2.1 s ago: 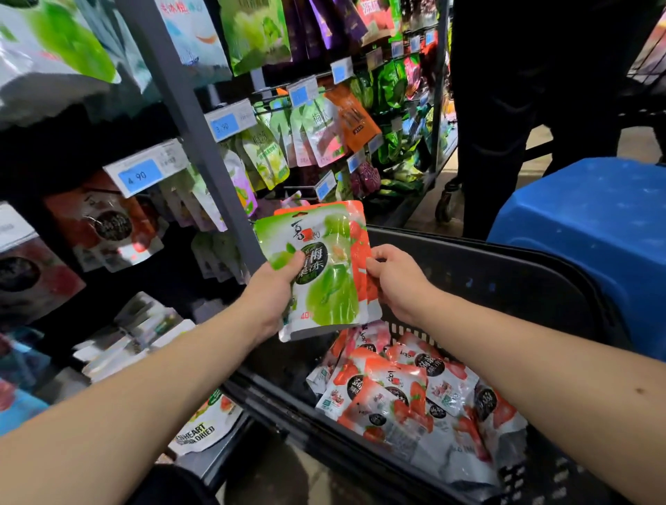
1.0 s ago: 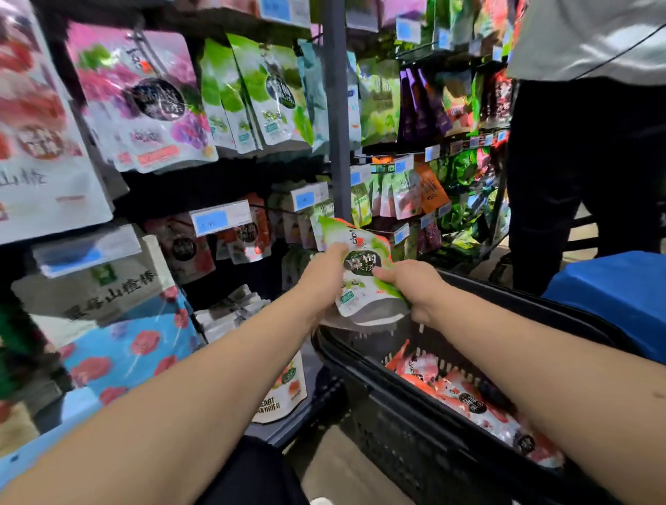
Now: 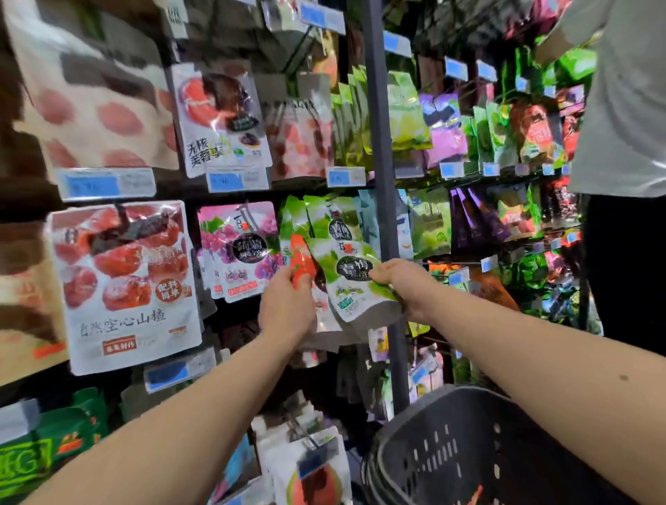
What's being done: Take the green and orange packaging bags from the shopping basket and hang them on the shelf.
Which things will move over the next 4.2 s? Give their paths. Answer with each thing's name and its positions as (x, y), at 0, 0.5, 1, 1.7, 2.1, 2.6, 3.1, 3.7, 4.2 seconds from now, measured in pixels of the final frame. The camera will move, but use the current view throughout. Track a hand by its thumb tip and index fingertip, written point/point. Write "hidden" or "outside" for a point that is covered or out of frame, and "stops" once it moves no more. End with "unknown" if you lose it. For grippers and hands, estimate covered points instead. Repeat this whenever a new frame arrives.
green and white jelly pouch: (354, 279) (350, 231) (349, 234) (339, 230) (338, 228) (351, 235) stops
orange strawberry jelly pouch: (308, 281) (290, 241) (289, 241) (278, 256) (280, 267) (310, 298) (349, 399) (352, 395) (350, 368)
orange strawberry jelly pouch: hidden hidden hidden hidden hidden hidden (315, 347) (318, 405) (327, 370)
left hand: (304, 270)/(307, 286) (264, 239)/(272, 252) (265, 240)/(270, 253) (255, 254)/(260, 270) (259, 266)/(262, 282) (289, 288)/(294, 302) (332, 365)/(324, 362) (320, 390)/(315, 388) (341, 380)/(332, 373)
right hand: (367, 275)/(366, 279) (360, 226)/(368, 221) (360, 230)/(362, 230) (320, 261)/(330, 231) (321, 263)/(331, 234) (351, 273)/(350, 284) (364, 374)/(372, 361) (375, 382)/(381, 367) (373, 369)/(371, 360)

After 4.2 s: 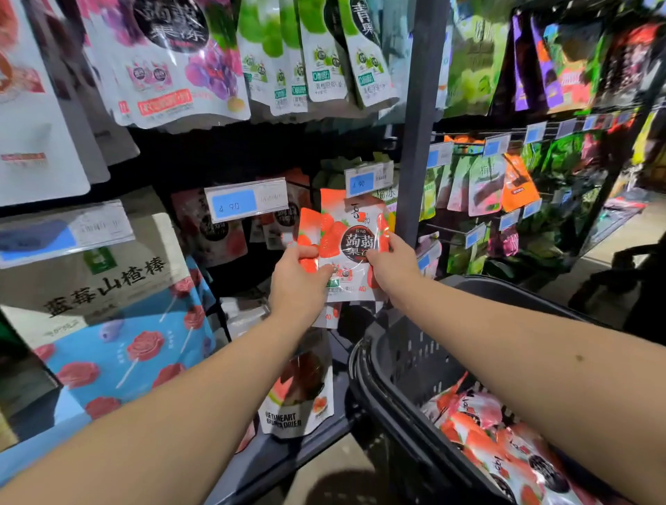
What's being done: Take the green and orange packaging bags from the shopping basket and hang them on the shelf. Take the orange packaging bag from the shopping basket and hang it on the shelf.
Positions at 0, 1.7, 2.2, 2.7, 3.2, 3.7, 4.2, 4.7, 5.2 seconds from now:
orange strawberry jelly pouch: (354, 245) (298, 205) (310, 194) (310, 194) (310, 194) (310, 194) hidden hidden hidden
orange strawberry jelly pouch: (312, 250) (261, 262) (315, 263) (357, 256) (349, 251) (322, 235) (298, 221) (304, 224) (304, 224)
left hand: (331, 264)/(319, 253) (252, 255)/(245, 248) (315, 255)/(305, 245) (352, 262)/(345, 240) (344, 259)/(338, 230) (309, 268)/(310, 232) (296, 248)/(288, 217) (315, 259)/(306, 246) (410, 368)/(406, 348)
right hand: (373, 252)/(370, 241) (302, 237)/(314, 208) (324, 258)/(333, 233) (366, 250)/(389, 215) (357, 249)/(379, 216) (329, 256)/(336, 237) (302, 239)/(316, 204) (329, 251)/(335, 228) (439, 380)/(434, 341)

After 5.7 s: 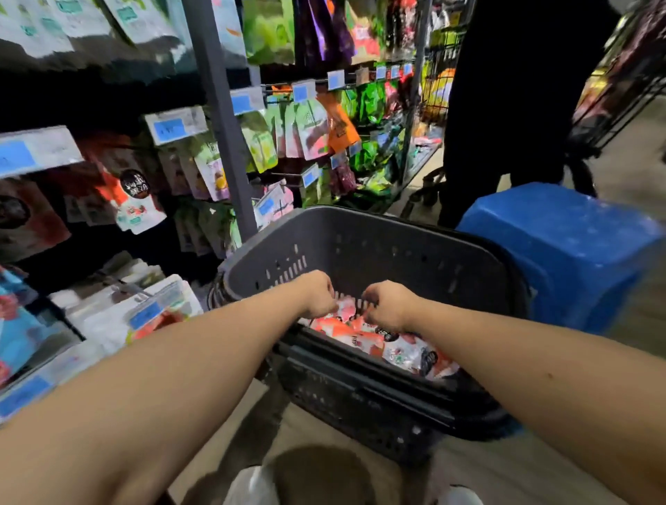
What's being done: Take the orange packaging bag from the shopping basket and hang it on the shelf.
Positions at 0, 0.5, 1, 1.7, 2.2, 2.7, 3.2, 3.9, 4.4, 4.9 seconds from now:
orange strawberry jelly pouch: hidden hidden hidden (391, 350) (386, 352) (378, 306) (361, 283) (361, 271) (350, 275) (359, 291)
orange strawberry jelly pouch: hidden hidden hidden (355, 363) (359, 368) (359, 322) (318, 285) (325, 271) hidden hidden
left hand: (333, 304)/(328, 308) (336, 319)/(333, 318) (336, 373)/(323, 373) (345, 349)/(342, 356) (350, 354)/(346, 354) (366, 303)/(366, 313) (324, 257)/(328, 274) (343, 248)/(353, 263) (354, 277)/(347, 280) (354, 293)/(350, 293)
right hand: (367, 311)/(364, 298) (366, 335)/(370, 329) (352, 401)/(362, 365) (398, 351)/(402, 360) (388, 358)/(388, 362) (363, 311)/(359, 312) (369, 283)/(362, 285) (368, 277)/(365, 276) (359, 280)/(358, 281) (417, 351)/(424, 336)

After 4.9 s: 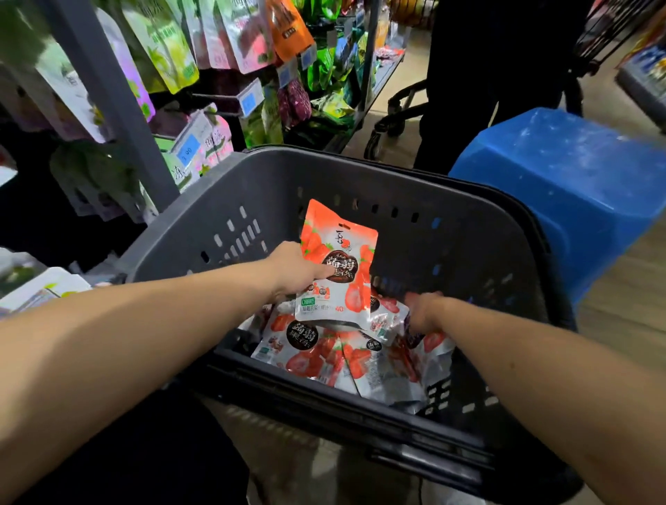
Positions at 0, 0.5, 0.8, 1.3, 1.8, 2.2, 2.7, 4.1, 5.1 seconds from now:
orange strawberry jelly pouch: (337, 268) (324, 260) (315, 259) (303, 247) (261, 211) (49, 240) outside outside outside
orange strawberry jelly pouch: (429, 349) (420, 347) (416, 314) (373, 247) (335, 217) (135, 269) outside outside outside
left hand: (330, 271)/(325, 271) (325, 264)/(306, 267) (312, 265)/(301, 267) (313, 250)/(301, 259) (281, 200)/(280, 210) (59, 187)/(113, 223) outside outside outside
right hand: (406, 326)/(411, 306) (385, 320)/(400, 309) (425, 319)/(418, 315) (394, 267)/(387, 258) (326, 229)/(316, 241) (173, 251)/(190, 255) outside/(57, 272) (16, 164)/(117, 102) outside

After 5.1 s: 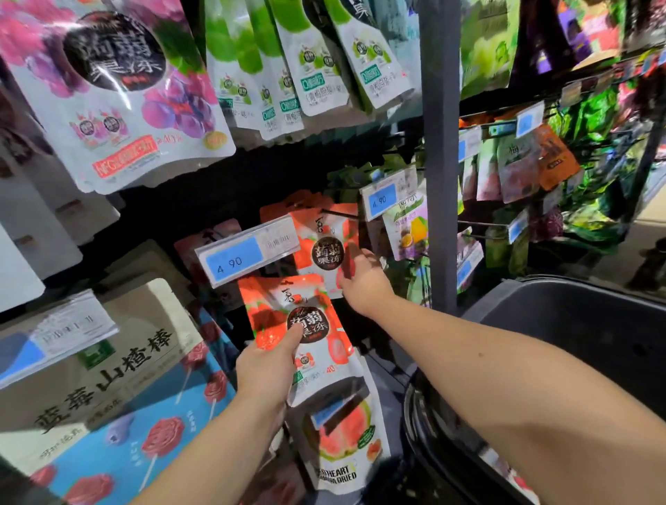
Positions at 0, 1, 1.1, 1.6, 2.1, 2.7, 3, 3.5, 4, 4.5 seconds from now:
orange strawberry jelly pouch: (300, 331) (431, 354) (413, 336) (365, 352) (382, 324) (341, 285) (325, 250) (321, 254) stops
orange strawberry jelly pouch: hidden (337, 334) (335, 334) (318, 344) (329, 347) (305, 346) (300, 337) (336, 332) (401, 289) (392, 282)
orange strawberry jelly pouch: (325, 250) (306, 242) (306, 242) (306, 242) (306, 242) (306, 242) hidden hidden hidden hidden
left hand: (302, 326)/(301, 335) (345, 307)/(344, 317) (343, 310)/(344, 319) (328, 315)/(334, 322) (338, 316)/(342, 323) (315, 320)/(319, 329) (310, 318)/(316, 327) (342, 312)/(344, 317) (394, 283)/(389, 281) (383, 302)/(378, 277)
right hand: (340, 277)/(349, 251) (422, 305)/(422, 241) (416, 298)/(422, 242) (406, 307)/(419, 255) (412, 296)/(427, 247) (356, 295)/(384, 249) (333, 277)/(362, 251) (372, 271)/(372, 269) (409, 282)/(423, 237) (397, 270)/(412, 233)

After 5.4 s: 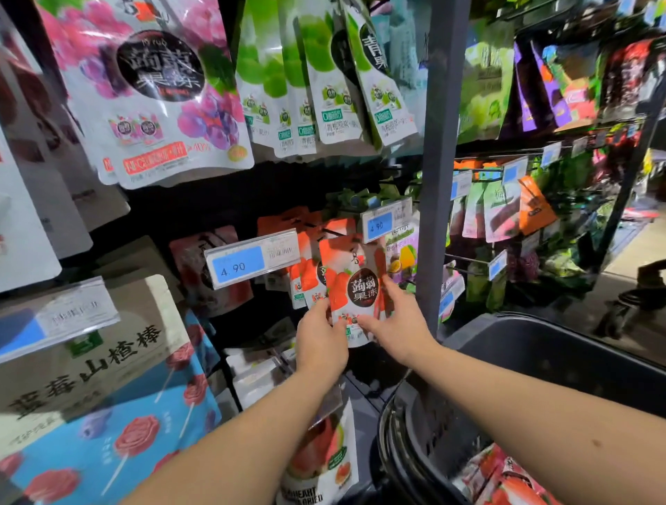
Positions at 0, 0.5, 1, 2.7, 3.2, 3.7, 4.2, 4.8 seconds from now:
orange strawberry jelly pouch: (356, 288) (331, 274) (316, 267) (319, 272) (319, 272) hidden hidden hidden
left hand: (341, 320)/(345, 308) (317, 301)/(304, 283) (295, 286)/(291, 276) (599, 504)/outside outside/(526, 498) outside outside (578, 501)/(557, 496)
right hand: (352, 320)/(372, 281) (339, 296)/(353, 264) (327, 288)/(339, 261) outside outside outside outside (626, 504)/outside

